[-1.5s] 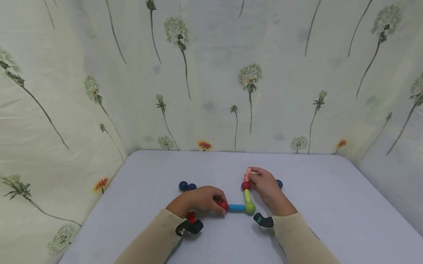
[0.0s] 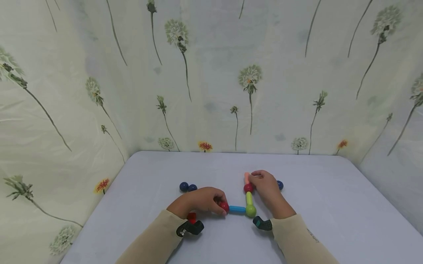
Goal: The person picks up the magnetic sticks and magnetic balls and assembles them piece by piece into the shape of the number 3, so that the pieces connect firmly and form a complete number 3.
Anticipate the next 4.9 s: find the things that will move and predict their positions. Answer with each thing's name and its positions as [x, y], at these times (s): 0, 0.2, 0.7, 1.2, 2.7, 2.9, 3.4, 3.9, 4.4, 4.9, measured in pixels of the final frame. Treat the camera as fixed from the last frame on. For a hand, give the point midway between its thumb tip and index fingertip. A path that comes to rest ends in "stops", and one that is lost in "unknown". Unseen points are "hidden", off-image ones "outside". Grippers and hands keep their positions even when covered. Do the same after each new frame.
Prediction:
dark blue magnetic ball: [280, 186] [281, 186] [284, 186] [287, 186] [252, 170] [248, 168] [246, 169] [246, 172] stops
left hand: [233, 209] [233, 208] [233, 209] [233, 209] [233, 208] [232, 208] [232, 208] [232, 209] [231, 201] [212, 204]
right hand: [257, 173] [261, 170] [278, 173] [289, 185] [258, 166] [256, 164] [253, 166] stops

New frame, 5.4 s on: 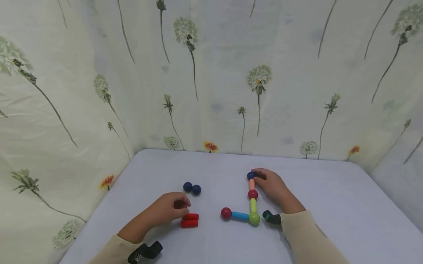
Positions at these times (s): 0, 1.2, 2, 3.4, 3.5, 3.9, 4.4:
red magnetic stick: [190, 217] [192, 217] [192, 210] [227, 177] [230, 179] [233, 179] [239, 178]
left hand: [198, 206] [198, 212] [200, 207] [232, 177] [234, 177] [238, 178] [242, 176]

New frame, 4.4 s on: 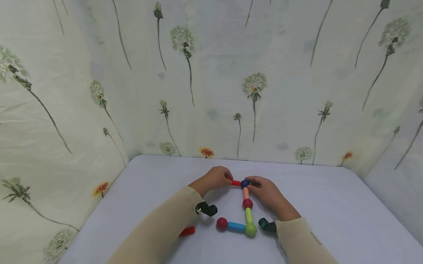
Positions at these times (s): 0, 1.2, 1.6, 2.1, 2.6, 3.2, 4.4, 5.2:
dark blue magnetic ball: [184, 193] [184, 193] [184, 193] [184, 193] [184, 193] [182, 192] [201, 182] [219, 181]
left hand: [239, 181] [222, 176] [202, 181] [194, 189] [194, 192] [194, 191] [211, 182] [227, 181]

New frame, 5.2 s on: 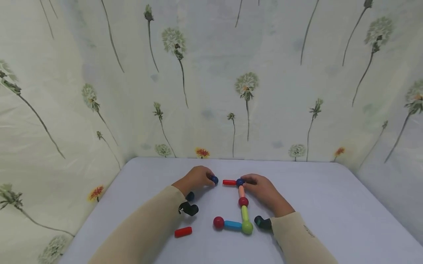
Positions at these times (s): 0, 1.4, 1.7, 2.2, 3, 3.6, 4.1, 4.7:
left hand: [223, 180] [227, 181] [227, 179] [237, 204] [229, 215] [203, 221] [197, 227] [198, 227]
right hand: [249, 180] [251, 195] stops

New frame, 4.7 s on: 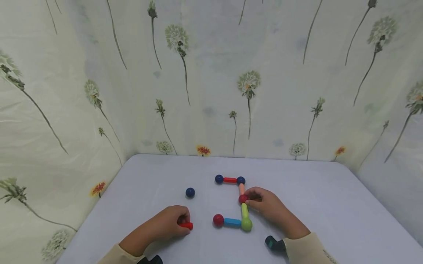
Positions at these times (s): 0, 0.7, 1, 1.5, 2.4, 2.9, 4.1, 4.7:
red magnetic stick: [186, 226] [203, 207] [211, 201] [223, 194] [232, 199] stops
left hand: [199, 224] [214, 206] [222, 202] [233, 195] [240, 196] [233, 186] [200, 191] [201, 192]

